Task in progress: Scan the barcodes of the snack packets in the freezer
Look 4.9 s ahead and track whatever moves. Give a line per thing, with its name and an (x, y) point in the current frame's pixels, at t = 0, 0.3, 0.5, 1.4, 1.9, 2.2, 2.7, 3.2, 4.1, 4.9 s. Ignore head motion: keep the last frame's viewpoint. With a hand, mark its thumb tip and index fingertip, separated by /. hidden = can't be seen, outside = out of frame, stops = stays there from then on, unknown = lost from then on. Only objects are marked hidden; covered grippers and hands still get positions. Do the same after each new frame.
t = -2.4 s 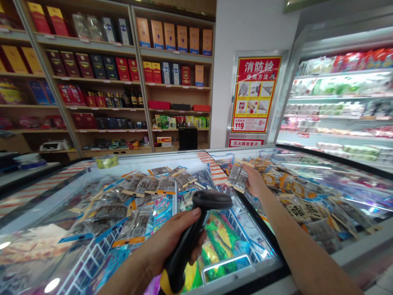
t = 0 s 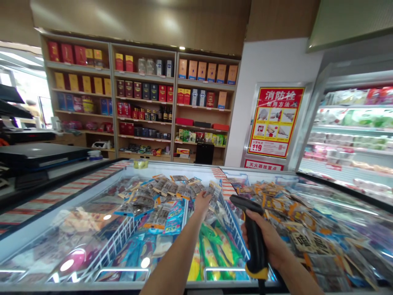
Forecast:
black and yellow barcode scanner: (254, 236) (249, 244) (249, 245) (311, 216) (311, 228) (279, 206) (263, 193) (248, 223) (265, 214) (290, 211)
clear packet of dark snack: (210, 193) (201, 185) (201, 185) hidden hidden hidden hidden hidden hidden hidden
blue-edged snack packet: hidden hidden hidden hidden (271, 226) (255, 209) (227, 195) (194, 185) (184, 187) (193, 184)
left hand: (215, 193)/(211, 191) (204, 186)/(202, 185) (199, 186)/(199, 184) (230, 198)/(228, 187) (279, 240)/(268, 219) (264, 220)/(257, 206) (222, 192)/(220, 185) (192, 180)/(188, 176) (181, 182)/(176, 175) (202, 192)/(202, 187)
right hand: (245, 211)/(245, 222) (239, 214)/(237, 226) (238, 214)/(236, 225) (306, 200)/(302, 206) (312, 211)/(301, 211) (279, 195)/(271, 196) (263, 180)/(254, 182) (236, 204)/(235, 211) (254, 197)/(255, 206) (282, 195)/(283, 203)

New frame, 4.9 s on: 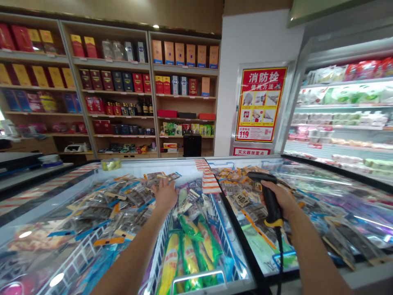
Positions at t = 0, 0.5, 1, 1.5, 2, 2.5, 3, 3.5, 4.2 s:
black and yellow barcode scanner: (270, 200) (272, 200) (247, 214) (249, 211) (264, 198) (276, 199) (276, 200) (243, 208) (234, 207)
tan-edged snack packet: hidden (235, 194) (195, 177) (191, 177) (153, 180) (163, 186) (163, 186) hidden hidden
orange-edged snack packet: hidden hidden hidden hidden (233, 194) (234, 192) (235, 189) (195, 187) (191, 184)
left hand: (178, 190)/(179, 184) (243, 207)/(240, 195) (190, 179)/(199, 177) (186, 179)/(195, 176) (160, 183)/(160, 179) (226, 191)/(223, 184) (233, 191)/(226, 177) (192, 188)/(188, 183) (189, 188)/(188, 186)
right hand: (261, 183)/(263, 192) (265, 183)/(263, 190) (233, 192)/(231, 201) (238, 191)/(235, 199) (256, 181)/(256, 190) (270, 184)/(269, 190) (269, 183)/(265, 189) (235, 188)/(232, 197) (227, 186)/(221, 195)

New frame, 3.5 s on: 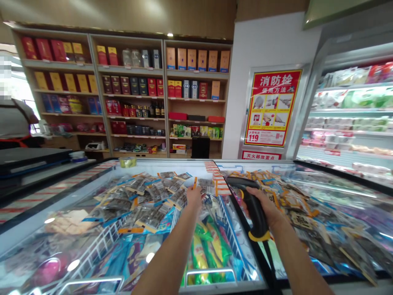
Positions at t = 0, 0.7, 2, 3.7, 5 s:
black and yellow barcode scanner: (254, 210) (245, 208) (272, 202) (351, 209) (247, 212)
orange-edged snack packet: (206, 187) (202, 183) (177, 184) hidden hidden
orange-edged snack packet: hidden hidden hidden (213, 185) (200, 175)
left hand: (202, 188)/(198, 183) (200, 187)/(199, 186) (185, 183)/(183, 183) (212, 181)/(213, 181) (201, 181)/(196, 169)
right hand: (246, 190)/(243, 198) (238, 188)/(232, 195) (267, 186)/(266, 193) (347, 179)/(328, 189) (244, 190)/(243, 199)

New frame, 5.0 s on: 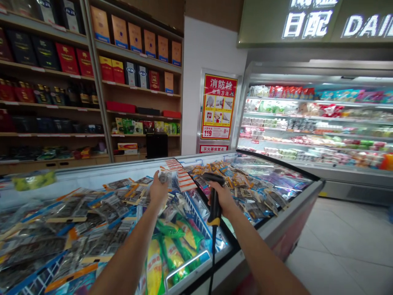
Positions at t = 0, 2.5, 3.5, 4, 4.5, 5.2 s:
black and yellow barcode scanner: (214, 200) (229, 201) (245, 196) (251, 196) (248, 199) (226, 204)
orange-edged snack packet: (165, 177) hidden (126, 188) hidden hidden hidden
tan-edged snack packet: hidden hidden hidden hidden (201, 184) (187, 175)
right hand: (211, 182)/(211, 190) (223, 184)/(223, 191) (239, 181)/(239, 188) (245, 182)/(245, 188) (241, 183)/(241, 190) (219, 185)/(218, 194)

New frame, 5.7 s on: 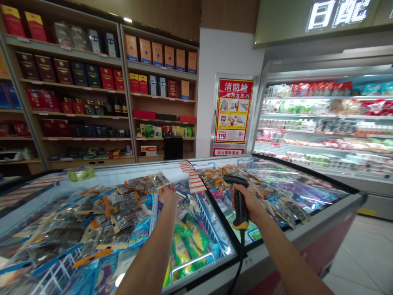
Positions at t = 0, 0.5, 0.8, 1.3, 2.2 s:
black and yellow barcode scanner: (239, 203) (252, 202) (260, 203) (244, 211) (241, 209)
tan-edged snack packet: (160, 182) (163, 191) stops
orange-edged snack packet: hidden hidden (216, 183) (207, 175) hidden
left hand: (167, 186)/(166, 181) (202, 183)/(199, 177) (217, 184)/(220, 178) (200, 168)/(202, 169) unknown
right hand: (234, 185)/(234, 193) (247, 186)/(247, 194) (254, 186)/(254, 193) (236, 191)/(236, 199) (234, 191)/(233, 198)

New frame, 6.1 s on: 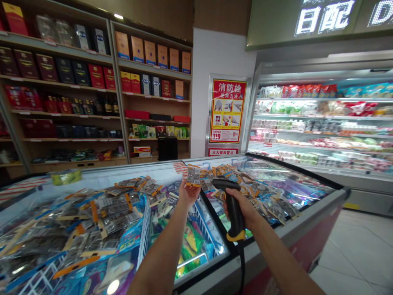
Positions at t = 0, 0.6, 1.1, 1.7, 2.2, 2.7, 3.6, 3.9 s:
black and yellow barcode scanner: (233, 210) (236, 206) (241, 203) (248, 205) (238, 208) (225, 208) stops
orange-edged snack packet: (193, 176) (148, 184) (143, 190) stops
blue-edged snack packet: hidden hidden hidden (209, 184) (202, 177) (188, 178) stops
left hand: (188, 180)/(192, 180) (140, 186)/(151, 183) (197, 182)/(195, 180) (217, 192)/(213, 184) (200, 186)/(199, 175) (185, 187)/(184, 175) (186, 187)/(185, 175) (187, 188)/(189, 175)
right hand: (227, 190)/(225, 199) (230, 189)/(230, 197) (235, 186)/(235, 194) (243, 188)/(243, 195) (231, 190)/(231, 198) (218, 190)/(219, 200) stops

